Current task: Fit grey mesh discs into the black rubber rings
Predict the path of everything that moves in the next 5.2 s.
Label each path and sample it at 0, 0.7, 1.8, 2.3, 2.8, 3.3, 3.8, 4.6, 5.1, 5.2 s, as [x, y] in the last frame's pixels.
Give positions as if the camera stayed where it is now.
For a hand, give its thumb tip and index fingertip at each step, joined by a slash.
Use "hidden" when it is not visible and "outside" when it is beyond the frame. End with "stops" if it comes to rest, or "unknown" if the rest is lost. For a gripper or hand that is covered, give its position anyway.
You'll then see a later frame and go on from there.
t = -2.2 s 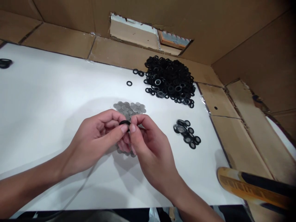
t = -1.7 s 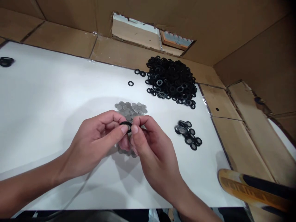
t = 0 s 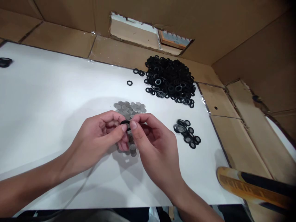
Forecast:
black rubber ring with grey mesh insert: [126, 125] [126, 126] [128, 126] [128, 125] [129, 122] [129, 128] [128, 134] [129, 136] [129, 140] [127, 142]
left hand: [128, 125]/[128, 129] [127, 125]/[124, 128] [126, 125]/[123, 133] [126, 121]/[121, 129] [124, 122]/[129, 119] [128, 133]/[130, 121] [132, 142]/[127, 126] [133, 143]/[130, 130] [131, 146]/[129, 138] [130, 147]/[129, 139]
right hand: [131, 120]/[131, 129] [132, 120]/[130, 128] [129, 124]/[128, 129] [126, 125]/[128, 132] [140, 128]/[132, 131] [145, 141]/[132, 136] [142, 143]/[128, 139] [139, 146]/[132, 143] [134, 146]/[134, 150] [133, 148]/[134, 149]

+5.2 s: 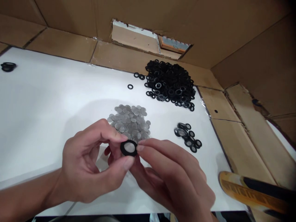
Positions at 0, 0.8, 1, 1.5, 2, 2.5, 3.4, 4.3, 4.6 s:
black rubber ring with grey mesh insert: [129, 148] [129, 132] [127, 131] [128, 132] [126, 129] [128, 130] [127, 131] [124, 130] [127, 128]
left hand: [132, 153]/[131, 146] [126, 134]/[128, 139] [126, 133]/[126, 135] [126, 133]/[126, 137] [125, 131]/[124, 130] [128, 132]/[127, 134] [128, 131]/[127, 136] [127, 132]/[128, 136] [126, 130]/[126, 133]
right hand: [134, 153]/[135, 155] [126, 138]/[138, 140] [128, 131]/[132, 138] [129, 133]/[131, 140] [126, 131]/[130, 136] [130, 130]/[132, 136] [132, 131]/[131, 134] [131, 128]/[131, 133] [132, 128]/[131, 133]

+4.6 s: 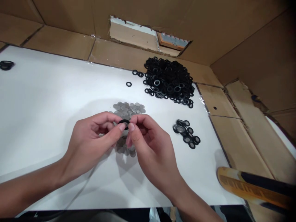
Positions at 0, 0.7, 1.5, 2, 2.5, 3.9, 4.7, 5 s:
black rubber ring with grey mesh insert: [124, 124] [121, 123] [122, 124] [122, 124] [122, 125] [126, 128] [186, 119] [186, 119]
left hand: [124, 126]/[124, 128] [122, 125]/[124, 128] [125, 125]/[125, 129] [124, 126]/[124, 129] [124, 129]/[123, 130] [124, 130]/[123, 131] [121, 120]/[123, 120] [120, 121]/[121, 121]
right hand: [129, 123]/[128, 129] [127, 124]/[127, 130] [126, 126]/[127, 132] [126, 126]/[128, 134] [125, 126]/[128, 128] [128, 125]/[128, 131] [176, 104]/[181, 101] [163, 98]/[167, 92]

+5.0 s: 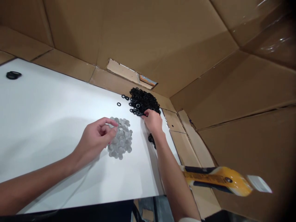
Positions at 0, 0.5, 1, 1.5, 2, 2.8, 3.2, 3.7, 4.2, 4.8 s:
black rubber ring: [144, 115] [143, 113] [117, 123] [116, 122] [119, 126] [118, 129] [118, 129] [120, 130] stops
grey mesh disc: hidden hidden hidden [124, 123] [121, 127] [119, 131] [119, 131] [121, 131] stops
left hand: [117, 129]/[116, 130] [117, 131]/[116, 131] [120, 123]/[117, 127] [119, 123]/[114, 127] [121, 128]/[118, 132] [119, 128]/[117, 131] [120, 128]/[118, 133] [123, 130]/[119, 133] [123, 132]/[121, 135] [121, 132]/[120, 135]
right hand: [142, 116]/[144, 113] [141, 111]/[143, 108] [120, 128]/[121, 128] [125, 123]/[122, 126] [124, 125]/[120, 126] [120, 130]/[120, 126] [118, 134]/[119, 127] [119, 131]/[121, 131] [119, 135]/[123, 134] [122, 127]/[123, 134]

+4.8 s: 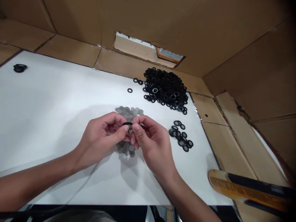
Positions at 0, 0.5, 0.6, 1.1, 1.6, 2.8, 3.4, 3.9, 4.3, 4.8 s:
left hand: [130, 125]/[128, 130] [131, 125]/[128, 129] [131, 128]/[128, 131] [130, 123]/[128, 128] [130, 124]/[127, 128] [131, 128]/[129, 131] [130, 127]/[127, 126] [128, 122]/[127, 128] [128, 121]/[124, 125] [131, 124]/[132, 132]
right hand: [130, 120]/[132, 128] [126, 123]/[130, 128] [124, 125]/[129, 130] [129, 122]/[132, 129] [128, 124]/[131, 129] [131, 119]/[129, 127] [127, 123]/[126, 129] [128, 121]/[129, 131] [127, 123]/[128, 129] [127, 123]/[129, 133]

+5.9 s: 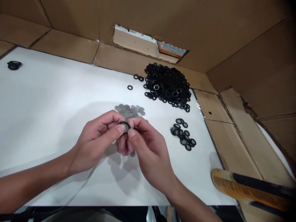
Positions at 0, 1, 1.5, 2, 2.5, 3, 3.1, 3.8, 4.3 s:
black rubber ring: [124, 127] [123, 123] [124, 125] [125, 127] [125, 123] [125, 126] [125, 127] [125, 124] [130, 125]
left hand: [127, 123]/[129, 132] [125, 121]/[124, 125] [128, 125]/[129, 131] [127, 125]/[128, 133] [129, 123]/[129, 130] [130, 127]/[132, 133] [130, 128]/[130, 133] [126, 121]/[125, 125] [131, 129]/[135, 117]
right hand: [128, 124]/[129, 135] [127, 121]/[127, 130] [128, 118]/[130, 131] [132, 122]/[129, 134] [127, 120]/[130, 129] [128, 122]/[129, 135] [129, 122]/[129, 136] [128, 121]/[130, 129] [128, 123]/[131, 130]

